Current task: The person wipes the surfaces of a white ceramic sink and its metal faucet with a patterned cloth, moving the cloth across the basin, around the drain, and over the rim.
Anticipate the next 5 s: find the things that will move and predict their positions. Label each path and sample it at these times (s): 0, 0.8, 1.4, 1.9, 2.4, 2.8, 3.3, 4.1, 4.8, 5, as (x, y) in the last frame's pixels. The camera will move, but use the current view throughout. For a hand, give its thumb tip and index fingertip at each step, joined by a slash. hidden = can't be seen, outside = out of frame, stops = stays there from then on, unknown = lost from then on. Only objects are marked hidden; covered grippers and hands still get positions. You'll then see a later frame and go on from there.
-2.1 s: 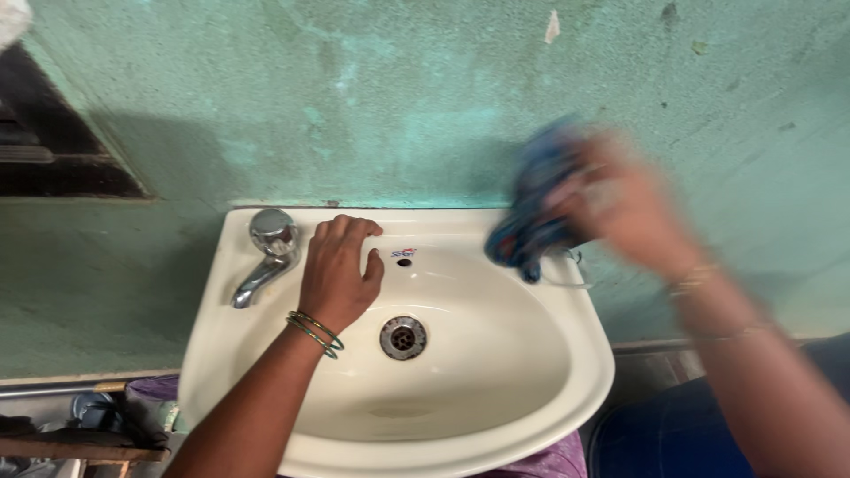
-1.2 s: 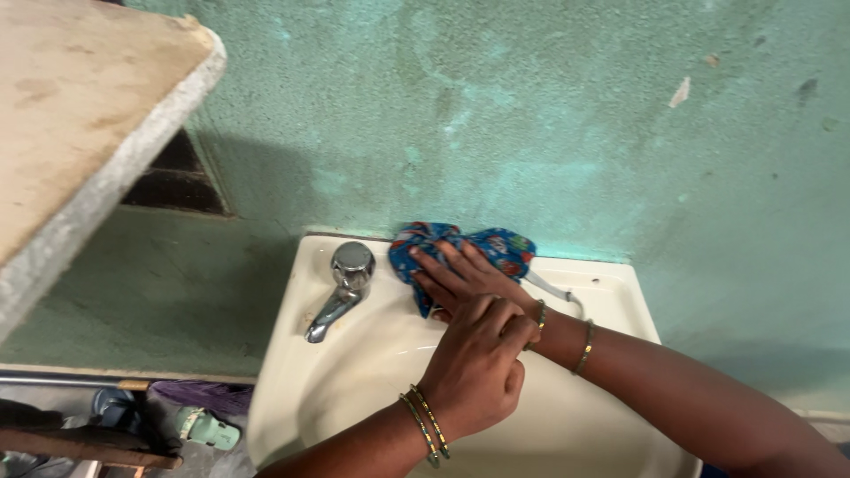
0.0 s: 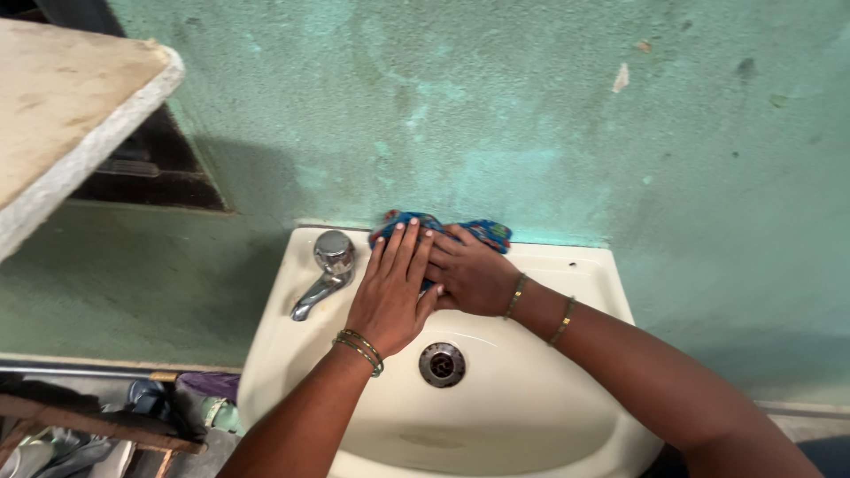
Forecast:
blue patterned cloth: (436, 242) (594, 272) (587, 409) (568, 272) (521, 267) (432, 261) (339, 391) (310, 261) (306, 322) (317, 381)
left hand: (438, 286)/(425, 231) (421, 303)/(422, 240) (423, 308)/(419, 243) (438, 317)/(427, 247) (440, 323)/(440, 250) (390, 263)/(392, 212) (285, 219)/(284, 208) (177, 229)/(222, 198) (189, 197)/(288, 180) (257, 198)/(324, 193)
right hand: (429, 311)/(413, 263) (550, 325)/(597, 263) (604, 423)/(621, 413) (566, 317)/(577, 273) (487, 317)/(500, 274) (381, 300)/(374, 264) (373, 424)/(357, 402) (331, 242)/(311, 243) (314, 389)/(298, 382) (358, 417)/(321, 415)

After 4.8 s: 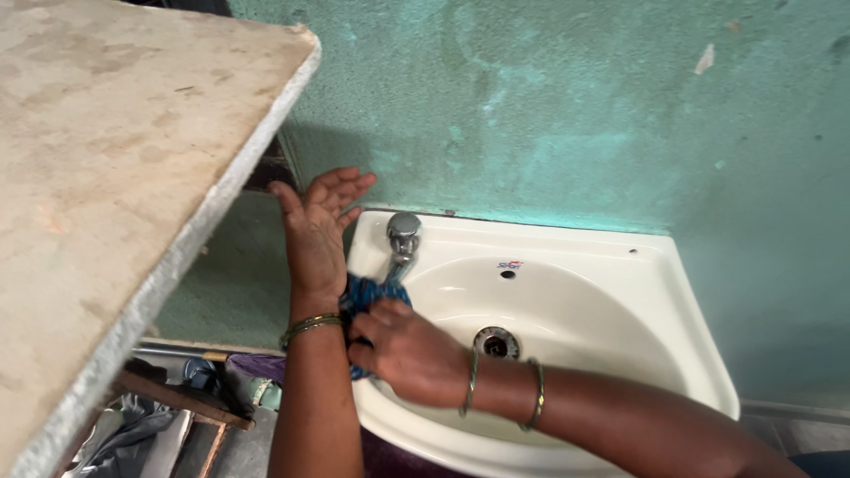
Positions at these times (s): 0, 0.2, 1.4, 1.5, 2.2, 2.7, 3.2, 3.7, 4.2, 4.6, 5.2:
blue patterned cloth: (369, 305) (378, 362) (478, 305) (509, 305) (477, 408) (447, 347) (464, 332) (522, 410) (479, 279) (403, 398) (579, 407)
left hand: (273, 187)/(355, 173) (330, 189)/(383, 185) (401, 214)/(387, 210) (404, 213)/(391, 211) (415, 213)/(407, 212) (423, 217)/(417, 214) (420, 220)/(412, 217) (401, 215)/(390, 209) stops
right hand: (379, 368)/(364, 361) (417, 397)/(383, 393) (522, 329)/(490, 314) (550, 333)/(527, 310) (474, 417)/(502, 424) (485, 373)/(461, 354) (474, 355)/(464, 333) (529, 423)/(512, 411) (477, 300)/(492, 268) (425, 406)/(392, 384) (584, 387)/(553, 397)

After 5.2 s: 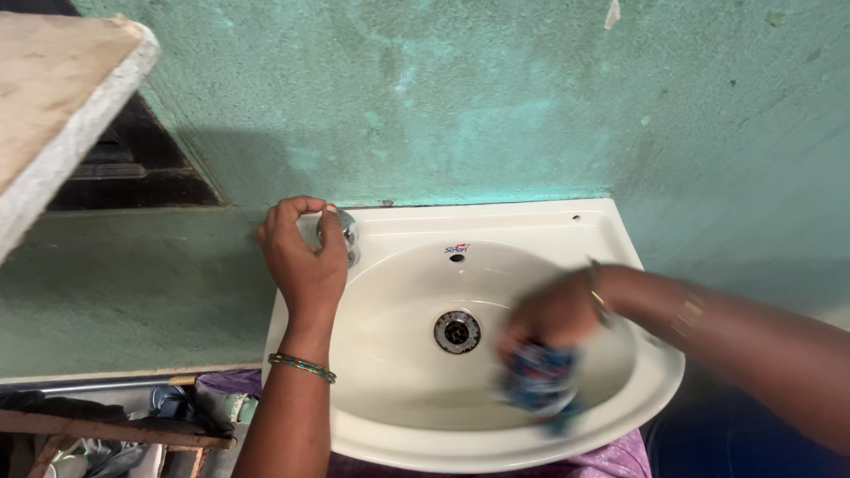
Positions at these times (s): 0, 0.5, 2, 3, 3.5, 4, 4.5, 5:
blue patterned cloth: (542, 378) (408, 353) (427, 231) (453, 200) (496, 203) (586, 218) (445, 225) (442, 233)
left hand: (330, 213)/(321, 209) (408, 238)/(403, 233) (401, 262)/(396, 225) (473, 255)/(453, 210) (524, 260)/(516, 207) (594, 252)/(614, 211) (465, 251)/(490, 226) (452, 256)/(431, 214)
right hand: (544, 358)/(516, 373) (445, 379)/(390, 364) (447, 257)/(422, 237) (484, 217)/(468, 217) (473, 242)/(462, 243) (482, 242)/(476, 250) (497, 208)/(489, 214) (450, 252)/(444, 212)

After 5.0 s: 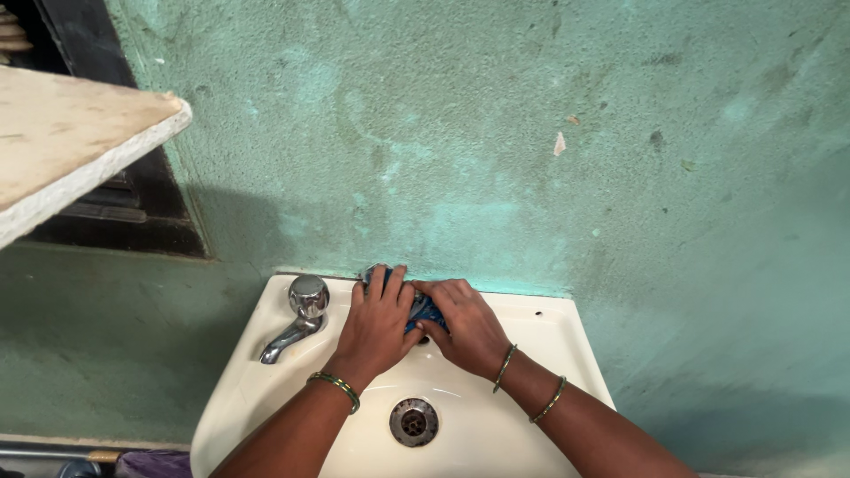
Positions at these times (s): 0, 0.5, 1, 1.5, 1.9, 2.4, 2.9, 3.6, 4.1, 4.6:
blue patterned cloth: (414, 305) (423, 309) (420, 301) (427, 293) (429, 297) (422, 292) (405, 289) (402, 304) (555, 316) (430, 310)
left hand: (422, 330)/(408, 288) (393, 293)/(396, 265) (385, 301)/(387, 277) (381, 308)/(395, 277) (383, 292)/(390, 267) (397, 315)/(387, 274) (422, 325)/(415, 281) (414, 325)/(387, 289) (549, 364)/(558, 344) (445, 350)/(429, 291)
right hand: (419, 323)/(418, 286) (458, 281)/(459, 277) (448, 312)/(440, 306) (429, 311)/(426, 298) (460, 290)/(451, 283) (433, 320)/(421, 284) (443, 293)/(442, 287) (456, 275)/(451, 272) (456, 280)/(451, 277) (445, 295)/(440, 289)

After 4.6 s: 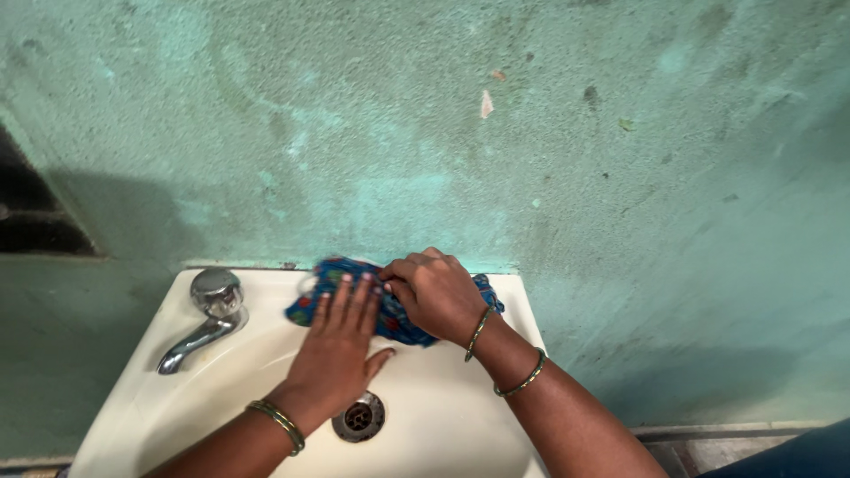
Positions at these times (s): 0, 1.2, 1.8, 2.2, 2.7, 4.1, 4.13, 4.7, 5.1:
blue patterned cloth: (379, 303) (345, 296) (373, 299) (372, 291) (424, 331) (499, 340) (499, 341) (345, 291) (317, 310)
left hand: (396, 346)/(377, 282) (384, 313)/(324, 257) (404, 353)/(404, 286) (386, 357)/(400, 318) (329, 323)/(352, 315) (287, 269)/(315, 255) (285, 267)/(313, 252) (270, 253)/(291, 240) (273, 264)/(295, 250)
right hand: (394, 286)/(389, 279) (407, 248)/(400, 245) (379, 282)/(367, 270) (352, 318)/(340, 289) (425, 342)/(427, 276) (463, 354)/(489, 315) (463, 352)/(485, 317) (326, 358)/(321, 347) (296, 363)/(294, 326)

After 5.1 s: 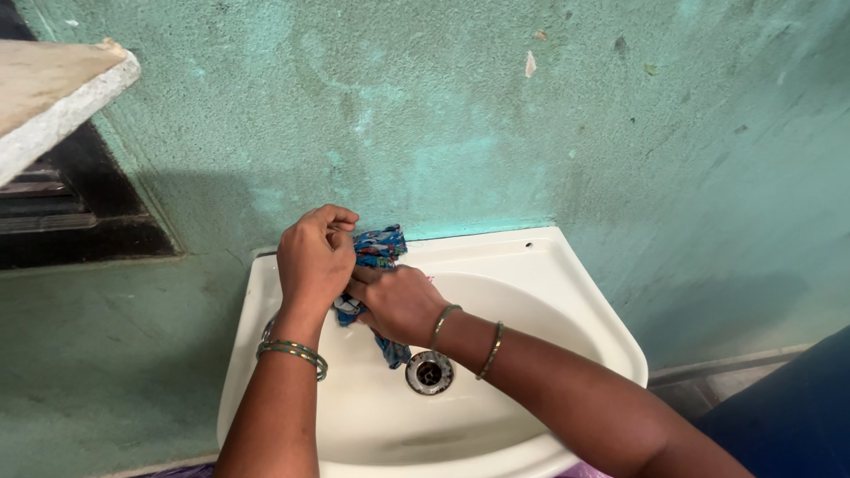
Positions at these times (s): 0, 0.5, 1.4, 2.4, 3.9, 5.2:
blue patterned cloth: (375, 276) (472, 277) (428, 428) hidden (422, 355) (441, 269)
left hand: (334, 237)/(350, 223) (333, 236)/(350, 226) (380, 265)/(392, 251) (383, 265)/(389, 248) (375, 274)/(386, 254) (371, 279)/(379, 260)
right hand: (364, 325)/(356, 293) (473, 302)/(474, 266) (400, 437)/(443, 438) (320, 417)/(310, 405) (456, 367)/(440, 344) (439, 279)/(431, 254)

